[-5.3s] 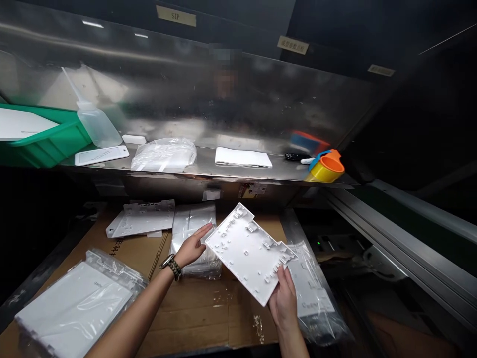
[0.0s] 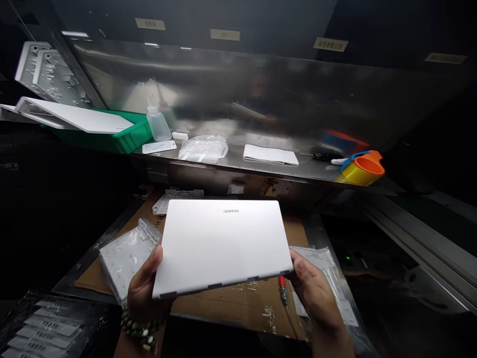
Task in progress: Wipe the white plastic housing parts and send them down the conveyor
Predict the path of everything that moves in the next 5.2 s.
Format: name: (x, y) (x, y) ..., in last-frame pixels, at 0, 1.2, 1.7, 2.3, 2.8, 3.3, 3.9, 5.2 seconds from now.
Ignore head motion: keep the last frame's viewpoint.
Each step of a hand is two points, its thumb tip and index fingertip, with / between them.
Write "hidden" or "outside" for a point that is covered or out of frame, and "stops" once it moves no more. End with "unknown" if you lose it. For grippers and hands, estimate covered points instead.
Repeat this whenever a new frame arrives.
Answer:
white plastic housing: (222, 247) (223, 253) (224, 258) (228, 258) (193, 253) (174, 258) (179, 254) (216, 247)
small white wipe: hidden hidden hidden hidden hidden (247, 228) (248, 227) (227, 253)
left hand: (155, 244)/(166, 229) (170, 239)/(184, 228) (207, 261)/(209, 261) (208, 268)/(210, 267) (182, 266)/(183, 256) (166, 271)/(163, 264) (168, 271)/(168, 263) (208, 273)/(218, 265)
right hand: (294, 257)/(277, 243) (288, 274)/(278, 250) (282, 260)/(277, 247) (278, 262)/(274, 245) (246, 254)/(249, 249) (244, 229)/(248, 224) (247, 228)/(249, 225) (231, 260)/(224, 260)

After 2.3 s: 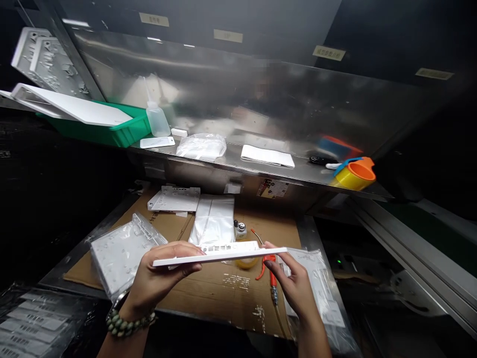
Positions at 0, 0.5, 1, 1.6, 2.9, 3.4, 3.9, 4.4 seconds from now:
white plastic housing: (220, 255) (186, 248) (167, 252) (172, 248) (209, 243) (210, 245) (206, 254) (198, 256)
small white wipe: hidden hidden (242, 227) (242, 227) (219, 249) (222, 249) (299, 224) (233, 237)
left hand: (200, 262)/(201, 261) (174, 260)/(175, 250) (158, 264)/(156, 257) (160, 265)/(161, 257) (199, 268)/(210, 260) (201, 270)/(210, 263) (191, 268)/(195, 265) (184, 269)/(187, 266)
right hand: (269, 260)/(266, 244) (239, 252)/(242, 248) (238, 228)/(242, 223) (241, 227)/(243, 224) (222, 255)/(216, 255) (228, 252)/(222, 253) (300, 213)/(300, 212) (235, 242)/(230, 236)

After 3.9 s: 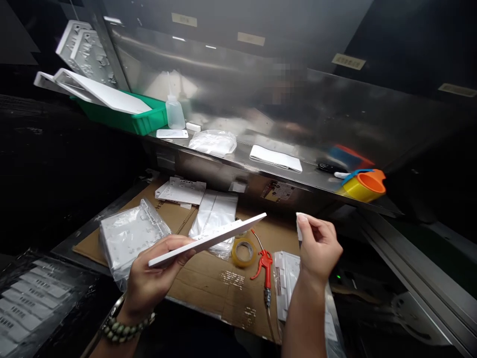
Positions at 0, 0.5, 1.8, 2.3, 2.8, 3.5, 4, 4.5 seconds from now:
white plastic housing: (207, 241) (200, 240) (191, 225) (193, 221) (177, 224) (186, 253) (201, 256) (210, 261)
small white wipe: (300, 226) (235, 227) (173, 271) (175, 268) (248, 228) (253, 211) (253, 216) (223, 228)
left hand: (192, 252)/(196, 249) (185, 252)/(189, 249) (170, 213)/(167, 199) (168, 212)/(164, 196) (130, 215)/(153, 211) (144, 244)/(147, 231) (187, 255)/(172, 224) (211, 248)/(209, 227)
right hand: (302, 215)/(302, 215) (236, 231)/(232, 226) (179, 275)/(168, 268) (191, 267)/(182, 259) (254, 235)/(249, 229) (261, 213)/(257, 208) (255, 218)/(252, 215) (229, 232)/(224, 226)

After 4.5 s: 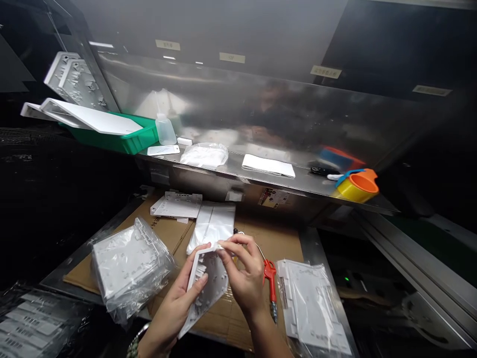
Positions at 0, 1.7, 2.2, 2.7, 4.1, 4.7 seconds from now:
white plastic housing: (206, 283) hidden hidden (177, 326) (288, 313) (285, 325)
small white wipe: (218, 246) (245, 262) stops
red air blow gun: (270, 276) outside (245, 303) (263, 260) stops
right hand: (224, 250)/(219, 244) outside (243, 297)/(239, 304) (255, 289)/(244, 287) (328, 337)/(315, 327) (326, 352)/(312, 340)

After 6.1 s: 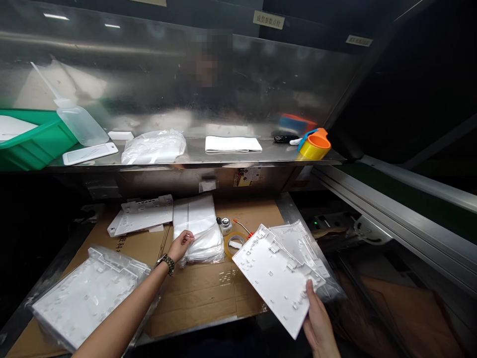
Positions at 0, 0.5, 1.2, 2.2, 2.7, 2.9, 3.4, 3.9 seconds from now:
white plastic housing: (276, 276) (277, 274) (278, 275) (196, 302) (220, 304) (224, 302) (273, 262) (264, 278)
clear plastic bag: (200, 237) (200, 233) (202, 238) (214, 244) (228, 248) (228, 250) (233, 256) (243, 253)
left hand: (195, 236)/(194, 235) (191, 236)/(190, 233) (194, 234)/(193, 233) (216, 253)/(211, 254) (226, 263)/(225, 256) (221, 255)/(219, 259) (220, 253)/(231, 251) (236, 253)/(245, 238)
right hand: (308, 279)/(295, 276) (307, 277)/(295, 275) (309, 278)/(296, 274) (231, 256)/(222, 263) (248, 263)/(235, 269) (251, 260)/(240, 264) (300, 280)/(298, 267) (285, 305)/(278, 288)

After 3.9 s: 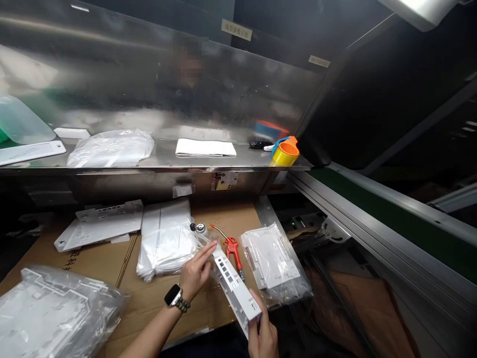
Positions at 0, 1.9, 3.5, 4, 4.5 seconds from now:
white plastic housing: (234, 285) (297, 252) hidden hidden hidden
white plastic housing: hidden outside (312, 211) (166, 267) (161, 275)
clear plastic bag: (215, 261) (299, 264) hidden hidden hidden
left hand: (207, 261)/(218, 245) (238, 292)/(238, 286) (249, 236)/(239, 213) unknown
right hand: (252, 313)/(249, 294) (306, 277)/(306, 259) (418, 247)/(406, 223) (255, 245)/(250, 233) (231, 250)/(223, 243)

